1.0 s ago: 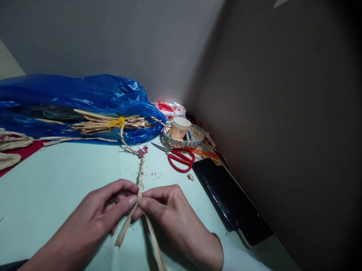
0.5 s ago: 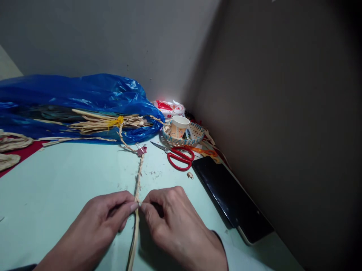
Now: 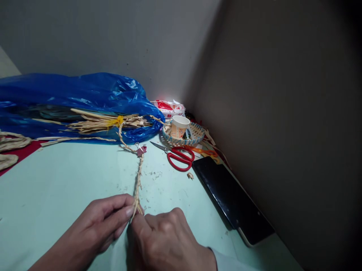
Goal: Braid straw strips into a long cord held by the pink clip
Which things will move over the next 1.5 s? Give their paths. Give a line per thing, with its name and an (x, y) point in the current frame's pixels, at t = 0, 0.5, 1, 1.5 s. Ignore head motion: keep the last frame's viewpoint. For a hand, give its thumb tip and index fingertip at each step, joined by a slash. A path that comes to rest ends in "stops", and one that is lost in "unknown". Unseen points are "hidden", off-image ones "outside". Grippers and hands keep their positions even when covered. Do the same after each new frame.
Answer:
right hand: (143, 246)/(136, 232) (146, 192)/(148, 196) (150, 221)/(148, 236) (133, 202)/(134, 224)

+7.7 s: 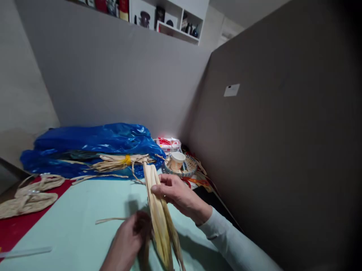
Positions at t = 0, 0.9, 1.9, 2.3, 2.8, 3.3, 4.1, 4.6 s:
braided straw cord: hidden hidden hidden (149, 206) (151, 211) (150, 211) (151, 212) (151, 215)
bunch of wide straw husks: (160, 215) (152, 223) (150, 224) (196, 187) (218, 191) stops
single yellowish straw strip: hidden hidden hidden (149, 225) (152, 230) (185, 205) (158, 242) (156, 259)
left hand: (152, 223)/(151, 219) (156, 224)/(149, 237) (155, 228)/(154, 228) (155, 226)/(152, 234) (157, 225)/(151, 236) (158, 224)/(156, 228) (155, 226)/(151, 220) (155, 229)/(149, 226)
right hand: (151, 191)/(153, 190) (154, 222)/(156, 219) (151, 228)/(154, 222) (198, 188)/(198, 187) (177, 215)/(168, 209) (187, 204)/(179, 204) (166, 246)/(167, 260) (162, 268)/outside

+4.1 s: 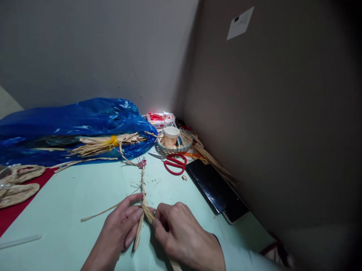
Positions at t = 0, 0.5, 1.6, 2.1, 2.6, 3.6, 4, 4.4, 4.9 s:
braided straw cord: (143, 191) (143, 193) (144, 197) (143, 195) (144, 195) (142, 198) stops
single yellowish straw strip: (152, 218) (150, 232) (151, 256) (169, 253) (167, 253) hidden hidden hidden hidden
left hand: (146, 205)/(144, 197) (148, 206)/(143, 203) (153, 209)/(147, 216) unknown
right hand: (159, 220)/(161, 231) (157, 239)/(160, 246) (153, 215)/(160, 234) (147, 227)/(155, 226) (148, 221)/(158, 226) (149, 225)/(153, 228) (138, 214)/(143, 228) (144, 214)/(144, 228) (144, 212)/(146, 225)

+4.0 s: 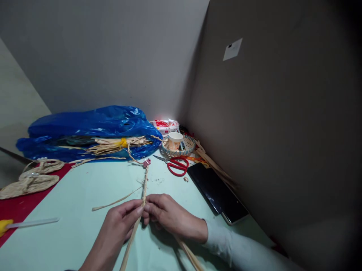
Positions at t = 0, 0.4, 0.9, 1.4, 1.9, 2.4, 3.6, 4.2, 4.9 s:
left hand: (149, 207)/(148, 207) (149, 208)/(143, 214) (146, 206)/(140, 224) (144, 233)/(155, 220) (157, 206)/(153, 209) (155, 204)/(150, 212) (149, 202)/(150, 209) (145, 202)/(145, 206) (151, 203)/(147, 211)
right hand: (142, 205)/(145, 218) (147, 206)/(147, 219) (147, 205)/(148, 216) (145, 204)/(142, 218) (146, 200)/(142, 210) (152, 204)/(149, 216) (149, 203)/(151, 212) (144, 208)/(158, 221) (149, 212)/(152, 220)

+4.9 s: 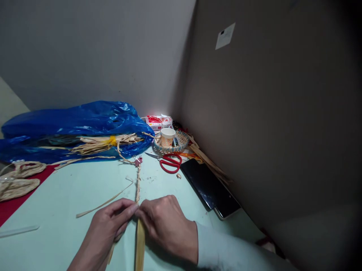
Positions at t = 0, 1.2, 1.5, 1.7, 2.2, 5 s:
left hand: (141, 204)/(138, 211) (131, 247)/(144, 229) (130, 243)/(139, 237) (140, 217)/(138, 209) (145, 209)/(147, 208) (136, 200)/(132, 218)
right hand: (140, 213)/(143, 220) (135, 211)/(130, 224) (135, 208)/(135, 223) (140, 205)/(139, 224) (144, 208)/(140, 227) (140, 159)/(143, 162)

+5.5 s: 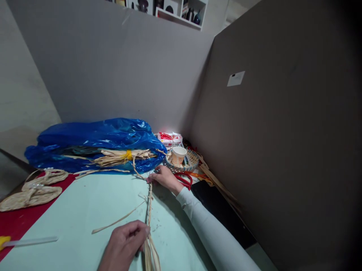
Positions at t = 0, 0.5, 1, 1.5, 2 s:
braided straw cord: (149, 211) (152, 212) (152, 213) (152, 213) (112, 190)
left hand: (153, 223)/(147, 241) (154, 228)/(150, 244) (152, 229)/(148, 245) (153, 230)/(150, 248) (107, 204)/(99, 203)
right hand: (151, 175)/(152, 176) (148, 171)/(150, 179) (148, 169)/(150, 177) (150, 169)/(148, 177) (152, 168)/(149, 177)

